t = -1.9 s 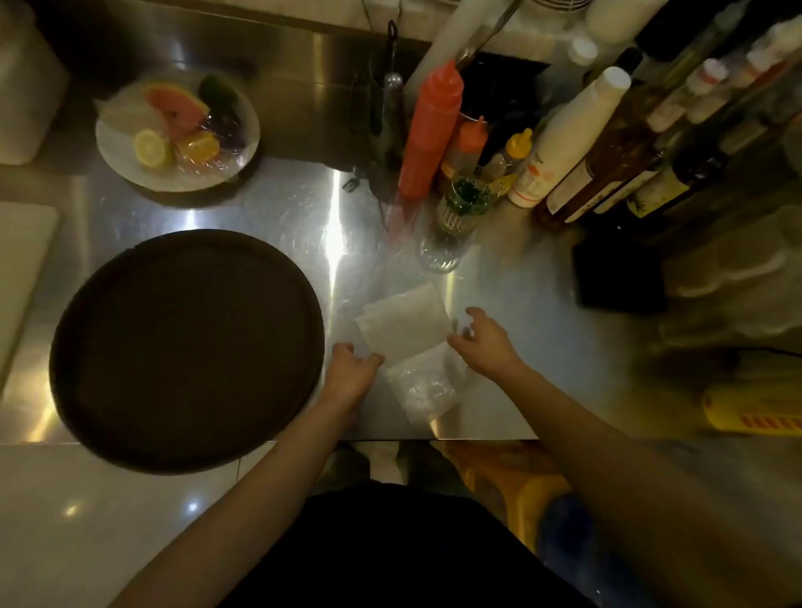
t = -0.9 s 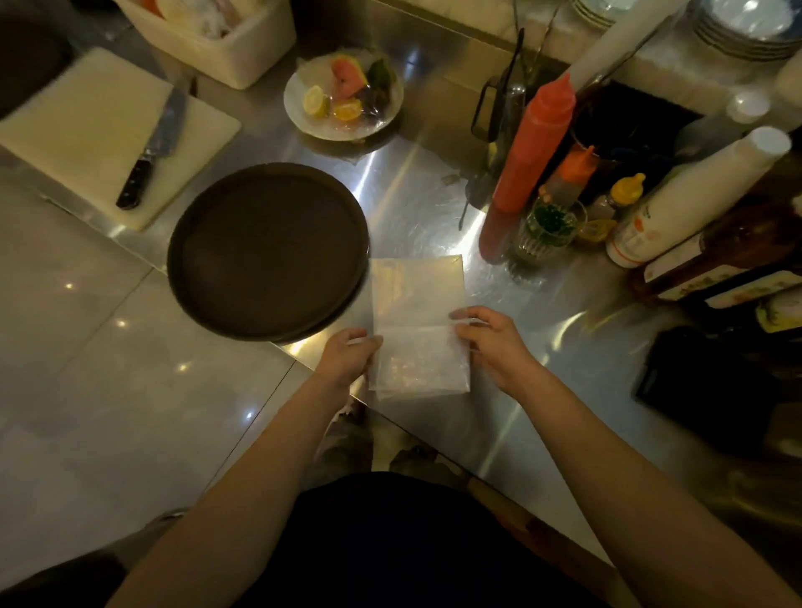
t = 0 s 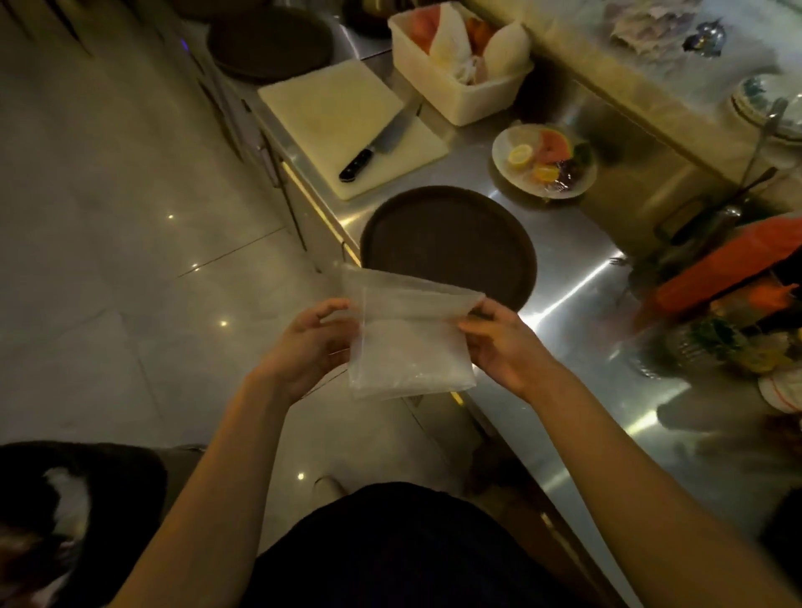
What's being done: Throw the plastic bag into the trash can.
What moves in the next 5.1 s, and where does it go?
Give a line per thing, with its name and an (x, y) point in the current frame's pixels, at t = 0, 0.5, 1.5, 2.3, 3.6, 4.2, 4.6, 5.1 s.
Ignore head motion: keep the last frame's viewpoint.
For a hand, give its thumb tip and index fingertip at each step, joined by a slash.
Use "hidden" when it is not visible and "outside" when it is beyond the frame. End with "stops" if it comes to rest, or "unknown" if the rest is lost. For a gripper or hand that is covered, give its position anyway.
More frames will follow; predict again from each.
clear plastic bag: (410, 333) (251, 362) (145, 343) (22, 377) outside outside (30, 543) (118, 513)
left hand: (352, 335)/(356, 317) (133, 351)/(190, 345) (49, 348)/(64, 344) outside outside outside outside outside
right hand: (452, 321)/(445, 310) (260, 320)/(241, 319) (115, 287)/(102, 277) outside outside outside outside outside

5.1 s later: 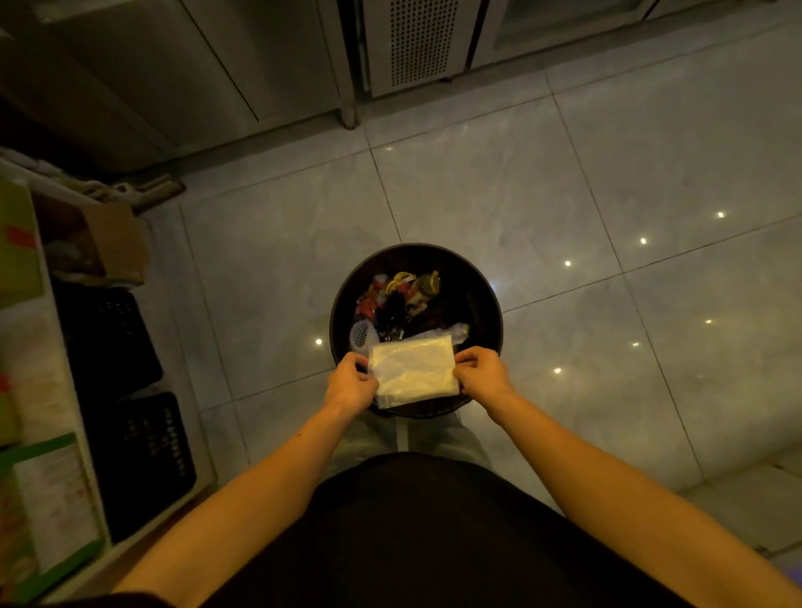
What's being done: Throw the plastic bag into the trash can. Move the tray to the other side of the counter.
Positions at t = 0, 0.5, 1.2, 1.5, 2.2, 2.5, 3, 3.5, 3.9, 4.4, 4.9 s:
left hand: (371, 380)/(370, 366) (374, 375)/(368, 355) (392, 365)/(386, 351) (407, 371)/(401, 348) (474, 456)/(492, 389) outside/(686, 547) outside outside outside outside outside
right hand: (459, 371)/(453, 362) (457, 372)/(453, 362) (459, 366)/(458, 350) (460, 369)/(463, 344) (523, 481)/(577, 439) outside outside outside outside outside outside

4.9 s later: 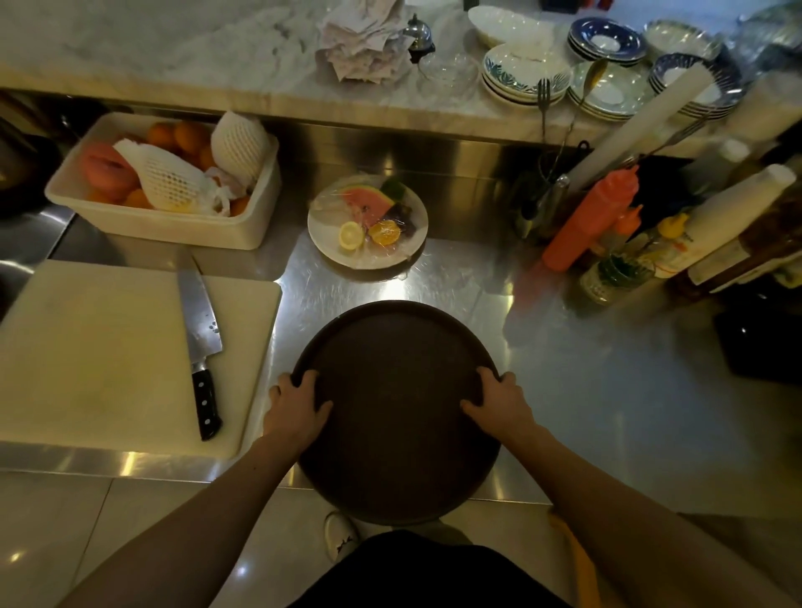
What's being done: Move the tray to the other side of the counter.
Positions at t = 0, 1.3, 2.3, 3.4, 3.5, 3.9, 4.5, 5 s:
round brown tray: (396, 411) (322, 353) outside outside outside outside outside outside
left hand: (330, 404)/(315, 377) (238, 369)/(192, 335) outside outside outside outside outside outside
right hand: (461, 400)/(480, 369) (388, 305)/(405, 270) outside outside outside outside outside outside

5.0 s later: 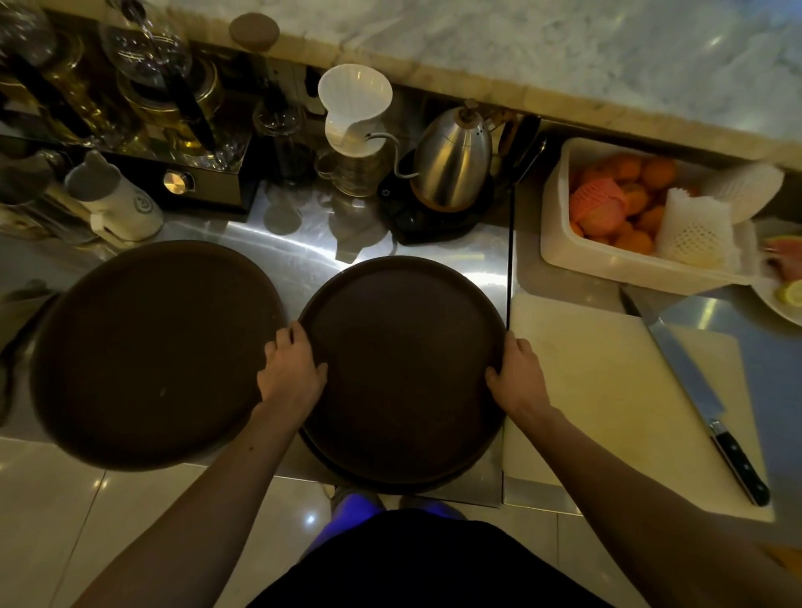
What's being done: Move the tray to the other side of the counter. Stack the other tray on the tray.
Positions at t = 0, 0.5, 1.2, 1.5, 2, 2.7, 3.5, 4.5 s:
round brown tray: (158, 355) (158, 355) (158, 355) (158, 355) (179, 351) (202, 351) (206, 335) (395, 376)
left hand: (327, 365)/(296, 322) (330, 382)/(297, 332) (300, 377)/(274, 350) (213, 392)/(185, 378) (72, 430)/(44, 436) (43, 383)/(45, 385) (23, 370)/(15, 357) (278, 376)/(282, 346)
right hand: (491, 370)/(501, 339) (489, 382)/(501, 351) (426, 368)/(453, 324) (345, 349)/(360, 299) (242, 327)/(251, 280) (248, 296)/(268, 278) (283, 285)/(281, 267) (496, 385)/(502, 370)

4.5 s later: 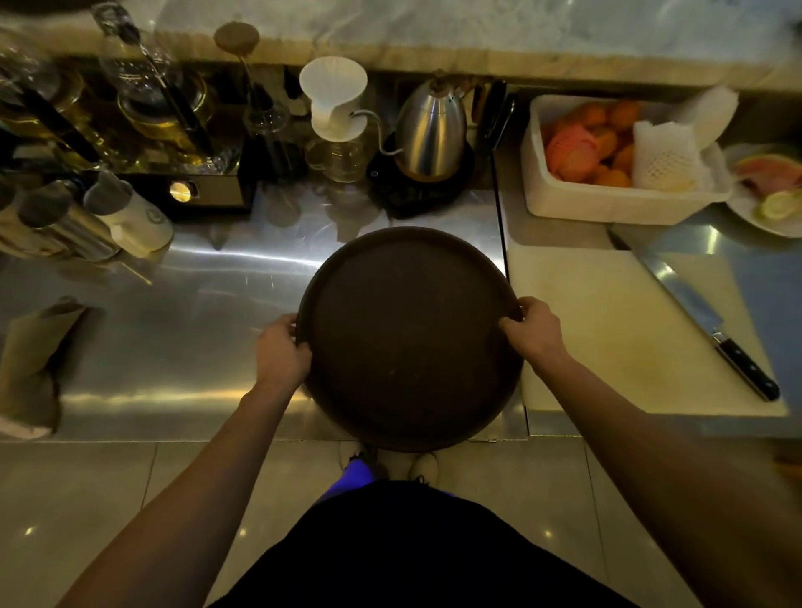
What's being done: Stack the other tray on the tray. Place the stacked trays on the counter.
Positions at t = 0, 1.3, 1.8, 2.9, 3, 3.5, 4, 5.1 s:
round brown tray: (410, 338) (413, 340) (413, 337) (406, 342) (402, 339) (358, 327) (122, 319) outside
left hand: (303, 343)/(302, 318) (315, 339)/(310, 319) (318, 334)/(308, 318) (302, 327)/(298, 338) (294, 325)/(290, 335) (191, 325)/(197, 331) outside outside
right hand: (505, 322)/(508, 310) (503, 328)/(509, 308) (511, 332)/(516, 314) (507, 311)/(507, 327) (507, 305)/(505, 322) (479, 265)/(478, 265) (282, 209)/(282, 200) outside

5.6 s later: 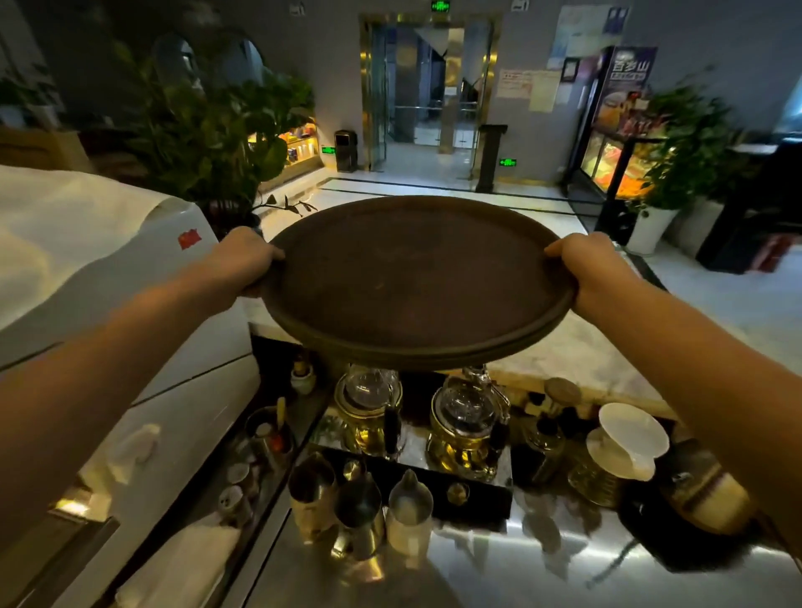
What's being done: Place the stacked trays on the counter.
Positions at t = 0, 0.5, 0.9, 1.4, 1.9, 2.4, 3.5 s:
round brown tray: (420, 359) (396, 310) (395, 332) hidden hidden hidden hidden
round brown tray: (420, 366) (396, 314) (395, 336) hidden hidden hidden hidden
round brown tray: (419, 277) (394, 253) (394, 279) (398, 299) (399, 301) (402, 302) (397, 296)
left hand: (283, 248)/(287, 260) (302, 239)/(301, 244) (322, 265)/(318, 268) (333, 279)/(328, 284) (334, 284)/(329, 285) (338, 289)/(330, 284) (342, 295)/(331, 282)
right hand: (551, 255)/(561, 244) (478, 242)/(484, 238) (468, 268)/(470, 268) (465, 291)/(466, 292) (467, 292)/(467, 291) (467, 295)/(471, 297) (456, 305)/(469, 299)

